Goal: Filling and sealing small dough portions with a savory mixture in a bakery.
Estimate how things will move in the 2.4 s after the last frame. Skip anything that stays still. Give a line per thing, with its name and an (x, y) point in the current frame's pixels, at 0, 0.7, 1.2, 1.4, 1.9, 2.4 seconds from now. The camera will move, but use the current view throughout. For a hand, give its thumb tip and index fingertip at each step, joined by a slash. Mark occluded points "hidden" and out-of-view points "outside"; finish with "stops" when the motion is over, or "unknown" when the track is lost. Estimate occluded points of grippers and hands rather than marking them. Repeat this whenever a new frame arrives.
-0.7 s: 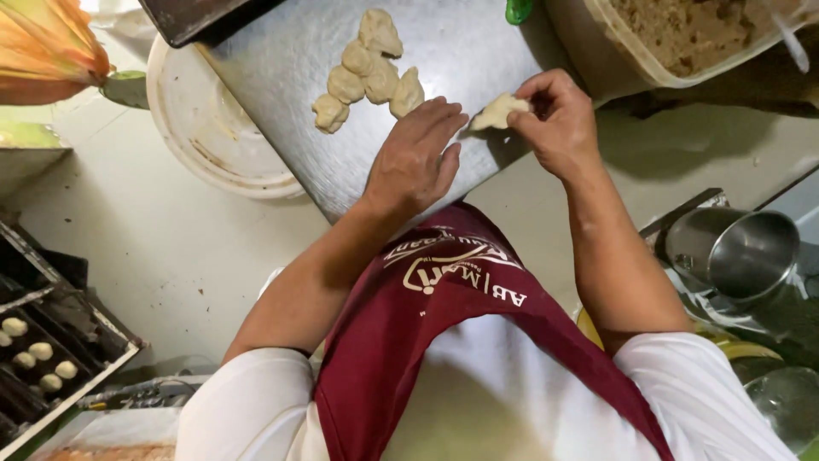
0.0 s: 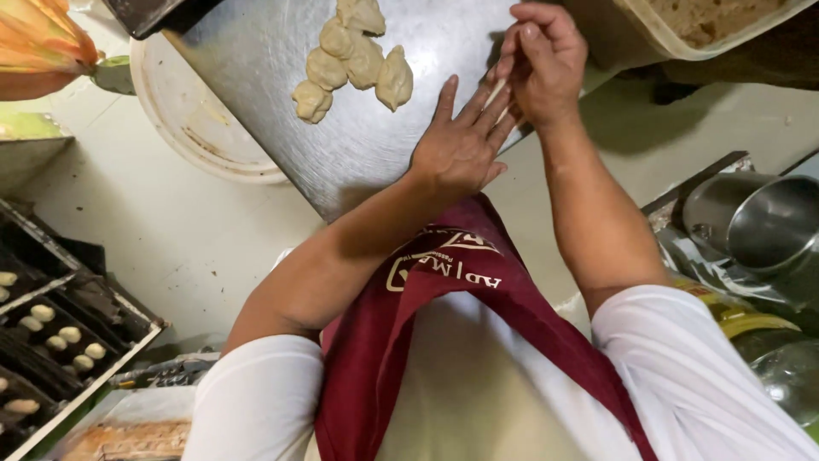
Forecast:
small flattened dough piece: (519, 92) (543, 90) (519, 105) (455, 101) (482, 116) (658, 33)
metal spoon: hidden (600, 100) outside outside (672, 6) outside
left hand: (511, 166)/(519, 110) (527, 93)/(543, 43) (515, 109)/(510, 87) (450, 85)/(449, 86) (479, 112)/(485, 104) (641, 7)/(646, 3)
right hand: (519, 27)/(512, 15) (661, 86)/(646, 80) outside outside (740, 60)/(730, 48) (805, 18)/outside

